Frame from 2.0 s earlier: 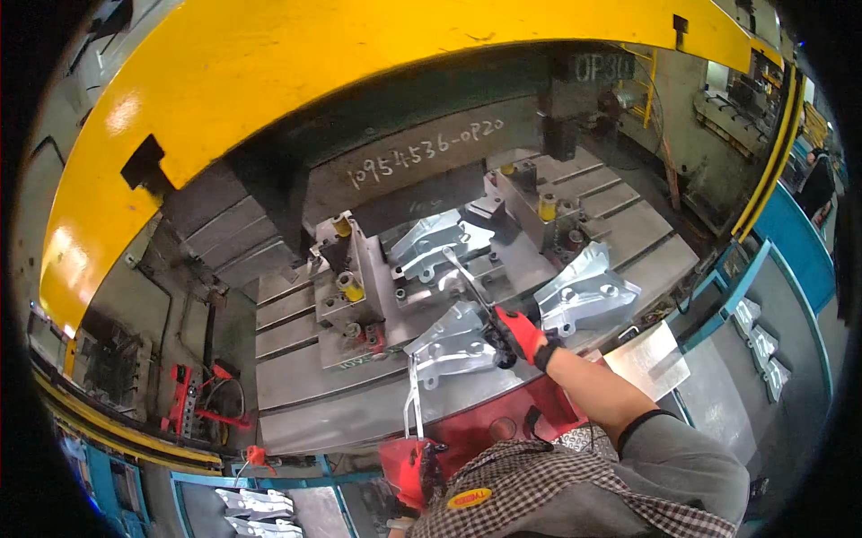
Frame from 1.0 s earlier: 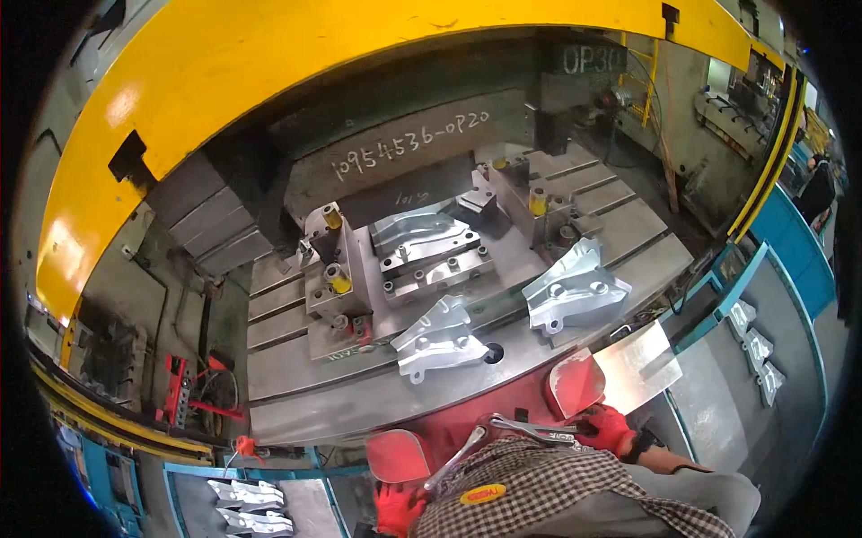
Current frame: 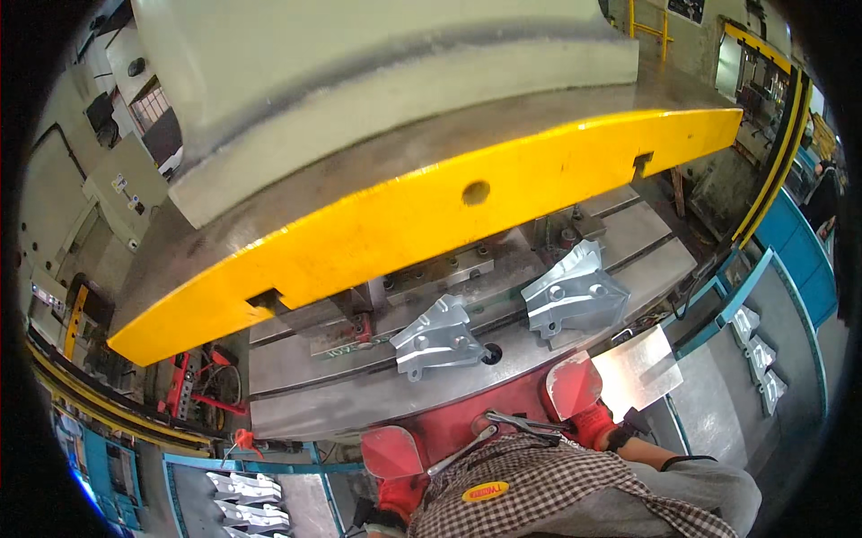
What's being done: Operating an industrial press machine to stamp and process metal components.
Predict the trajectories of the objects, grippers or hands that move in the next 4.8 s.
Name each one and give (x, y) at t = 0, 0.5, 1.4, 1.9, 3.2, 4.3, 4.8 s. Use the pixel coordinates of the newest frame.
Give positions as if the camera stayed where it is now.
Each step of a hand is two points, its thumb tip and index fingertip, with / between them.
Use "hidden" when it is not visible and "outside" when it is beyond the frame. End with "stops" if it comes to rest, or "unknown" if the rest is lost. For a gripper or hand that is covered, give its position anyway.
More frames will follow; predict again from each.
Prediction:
metal gripping tongs: (459, 455) (438, 423) (404, 270) (418, 391) (410, 393) (455, 444) (454, 444)
metal gripping tongs: (525, 425) (533, 397) (540, 355) (542, 351) (452, 262) (527, 425) (526, 426)
stamped sheet metal bracket: (424, 233) (424, 233) (428, 230) (439, 336) stops
stamped sheet metal bracket: (572, 289) (572, 289) (572, 289) (572, 289) (421, 232) stops
left hand: (428, 479)/(417, 469) (410, 468)/(417, 464) (399, 322)/(396, 320) (411, 443)/(407, 436) (413, 450)/(418, 444) (433, 485)/(426, 474) (433, 474)/(420, 462)
right hand: (563, 431)/(567, 418) (574, 419)/(575, 413) (565, 392)/(565, 393) (568, 390)/(564, 395) (466, 276)/(462, 294) (563, 435)/(566, 419) (560, 431)/(564, 412)

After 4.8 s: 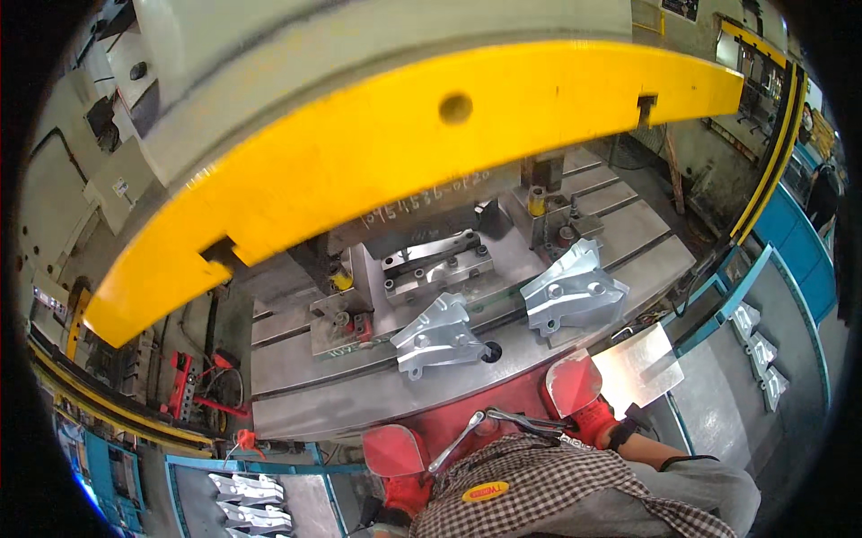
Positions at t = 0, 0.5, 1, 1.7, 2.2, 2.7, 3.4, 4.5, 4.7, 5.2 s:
metal gripping tongs: (455, 443) (451, 444) (407, 269) (409, 319) (421, 393) (392, 385) (406, 392) (456, 448) stops
metal gripping tongs: (527, 424) (529, 425) (532, 348) (535, 350) (562, 348) (569, 333) (451, 260) (526, 427) stops
stamped sheet metal bracket: (426, 238) (426, 238) (426, 238) (428, 257) (439, 335) stops
stamped sheet metal bracket: (572, 288) (572, 288) (572, 288) (572, 288) (572, 288) (544, 275) (423, 235) stops
left hand: (435, 473)/(422, 461) (427, 482)/(424, 476) (403, 318)/(396, 316) (403, 369)/(400, 365) (415, 442)/(419, 439) (398, 437)/(411, 442) (415, 442)/(420, 438) (429, 484)/(420, 472) stops
right hand: (561, 428)/(565, 409) (571, 429)/(572, 419) (561, 385)/(559, 384) (561, 386)/(559, 387) (582, 383)/(571, 390) (588, 365)/(574, 384) (469, 273)/(464, 292) (566, 432)/(568, 413) stops

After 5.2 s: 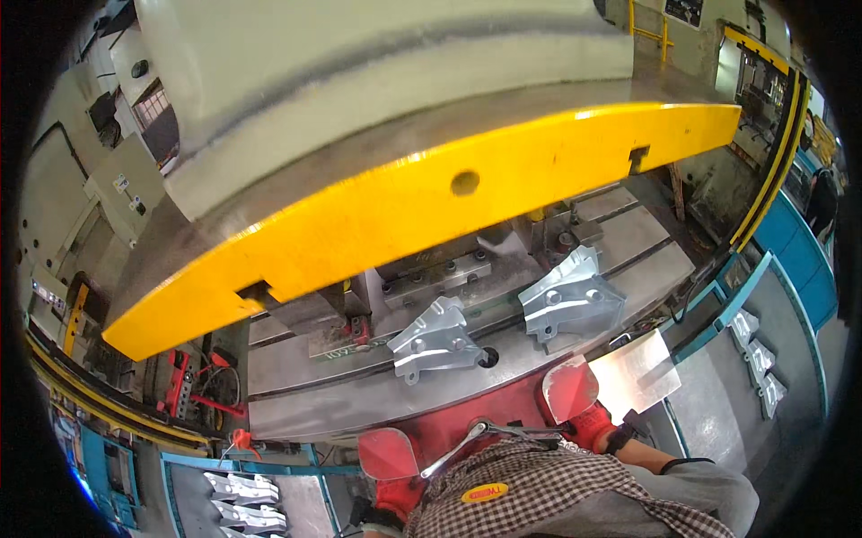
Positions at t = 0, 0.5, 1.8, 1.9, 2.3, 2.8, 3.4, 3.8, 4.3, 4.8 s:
metal gripping tongs: (451, 452) (446, 446) (424, 385) (424, 387) (392, 386) (396, 396) (394, 395) (440, 453) (453, 449) (452, 447)
metal gripping tongs: (523, 433) (528, 427) (533, 357) (533, 357) (587, 344) (502, 307) (442, 263) (507, 404) (526, 428) (523, 428)
stamped sheet metal bracket: (422, 235) (422, 235) (438, 338) stops
stamped sheet metal bracket: (570, 295) (570, 295) (570, 295) (570, 295) (574, 295) (472, 254) (420, 237) stops
left hand: (425, 483)/(416, 473) (414, 480)/(415, 475) (412, 427)/(407, 426) (413, 431)/(407, 428) (398, 437)/(412, 442) (398, 443)/(407, 444) (407, 455)/(409, 445) (410, 487)/(410, 478) (426, 483)/(418, 471) (427, 484)/(418, 474)
right hand: (562, 440)/(564, 417) (570, 430)/(573, 424) (565, 388)/(566, 388) (566, 387)/(565, 389) (604, 385)/(588, 402) (525, 344)/(518, 357) (466, 285)/(476, 292) (551, 420)/(555, 416) (564, 437)/(566, 427) (565, 439)/(567, 428)

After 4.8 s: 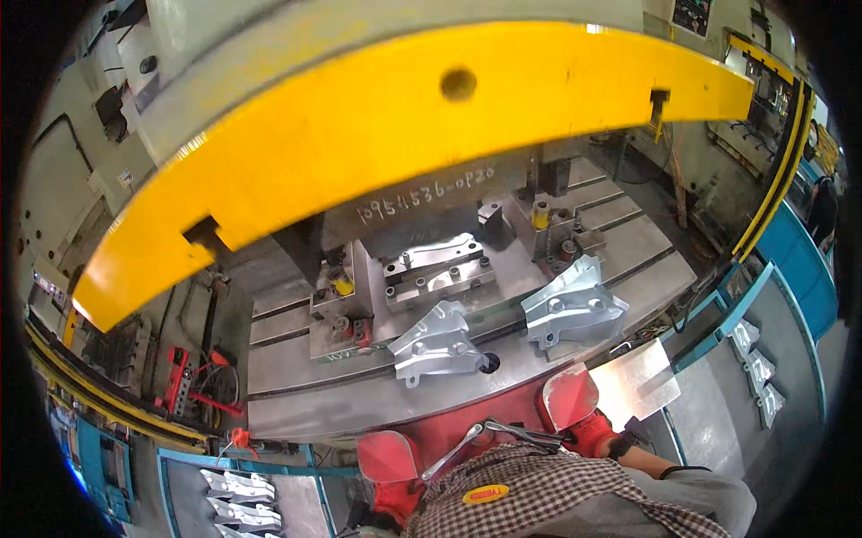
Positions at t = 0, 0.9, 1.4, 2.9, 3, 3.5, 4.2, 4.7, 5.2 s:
metal gripping tongs: (451, 452) (406, 324) (407, 270) (400, 400) (401, 400) (403, 399) (450, 455) stops
metal gripping tongs: (523, 434) (528, 368) (531, 362) (491, 300) (464, 285) (447, 267) (522, 436) stops
stamped sheet metal bracket: (426, 242) (426, 242) (422, 239) (437, 343) stops
stamped sheet metal bracket: (572, 303) (572, 303) (572, 303) (459, 250) (434, 243) (426, 242) stops
left hand: (424, 487)/(416, 477) (389, 380)/(389, 383) (401, 305)/(393, 311) (403, 451)/(411, 446) (404, 451)/(409, 444) (407, 451)/(410, 446) (421, 494)/(412, 481) (422, 491)/(416, 480) (423, 486)/(414, 478)
right hand: (564, 446)/(566, 435) (561, 404)/(564, 406) (560, 401)/(565, 399) (518, 333)/(506, 344) (492, 313)/(482, 325) (473, 302)/(482, 300) (566, 445)/(567, 426) (563, 441)/(564, 427) (561, 437)/(562, 427)

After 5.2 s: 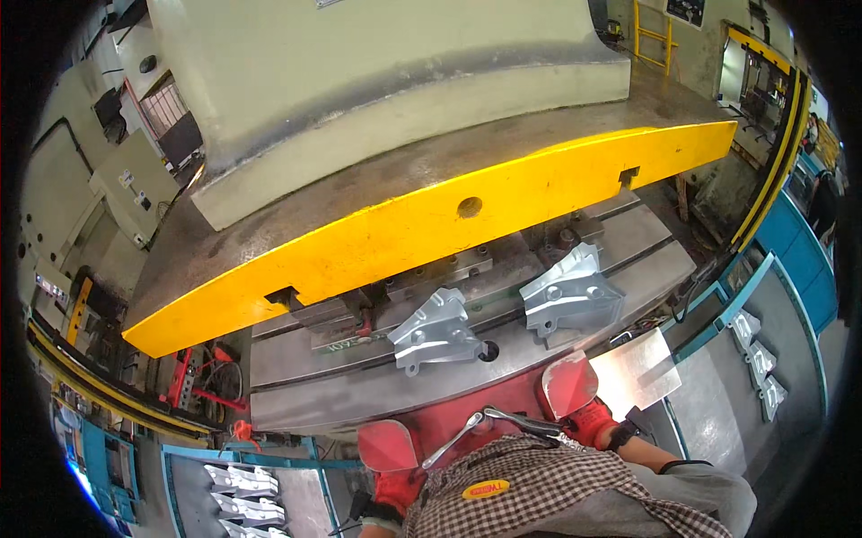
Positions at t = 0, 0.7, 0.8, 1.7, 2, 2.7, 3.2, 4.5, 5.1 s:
metal gripping tongs: (451, 441) (404, 268) (408, 262) (415, 384) (397, 386) (400, 386) (405, 385) (451, 442) (450, 441)
metal gripping tongs: (524, 424) (537, 347) (538, 346) (538, 345) (570, 339) (482, 288) (450, 252) (522, 423) (521, 422)
stamped sheet metal bracket: (422, 231) (422, 231) (422, 231) (436, 331) stops
stamped sheet metal bracket: (570, 291) (570, 291) (570, 291) (570, 291) (573, 291) (444, 239) (422, 228) stops
left hand: (424, 476)/(415, 468) (393, 316)/(386, 318) (397, 307)/(389, 309) (402, 435)/(400, 430) (400, 435)/(408, 429) (406, 442)/(413, 438) (407, 438)/(416, 437) (428, 476)/(416, 470) (426, 479)/(417, 467)
right hand: (561, 427)/(562, 416) (565, 385)/(563, 387) (564, 388)/(563, 387) (566, 384)/(562, 387) (592, 382)/(578, 392) (507, 317)/(499, 331) (472, 273)/(468, 286) (562, 435)/(565, 423) (560, 433)/(562, 420)

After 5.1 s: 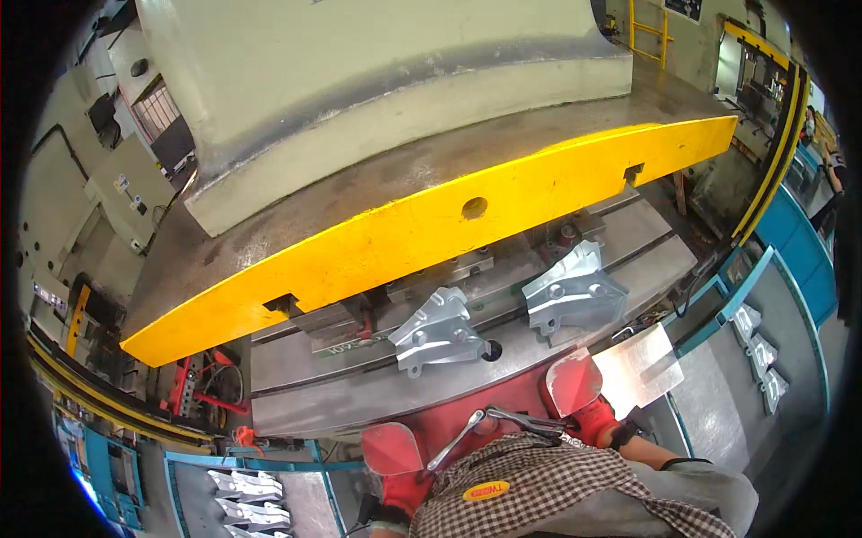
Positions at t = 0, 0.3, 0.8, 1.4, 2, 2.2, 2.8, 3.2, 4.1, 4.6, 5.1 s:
metal gripping tongs: (454, 441) (430, 437) (407, 256) (409, 339) (398, 386) (390, 390) (401, 390) (404, 390) (454, 441) stops
metal gripping tongs: (525, 421) (539, 409) (536, 351) (536, 350) (589, 339) (588, 340) (457, 267) (443, 256) (523, 426) stops
stamped sheet metal bracket: (424, 232) (424, 232) (418, 229) (430, 275) (438, 332) stops
stamped sheet metal bracket: (572, 288) (572, 288) (572, 288) (572, 288) (572, 288) (573, 288) (428, 229) (422, 230) (422, 230) (422, 230) hidden
left hand: (432, 480)/(422, 468) (409, 475)/(411, 468) (403, 298)/(394, 297) (398, 392)/(396, 385) (397, 434)/(413, 440) (396, 437)/(407, 438) (405, 438)/(414, 435) (409, 440)/(416, 435) (433, 479)/(425, 470) stops
right hand: (565, 431)/(567, 417) (584, 420)/(588, 413) (566, 386)/(567, 385) (564, 392)/(566, 388) (606, 380)/(592, 397) (606, 378)/(594, 398) (482, 283)/(472, 300) (465, 281)/(466, 288) (567, 433)/(567, 416) (566, 424)/(568, 413) (568, 432)/(570, 413)

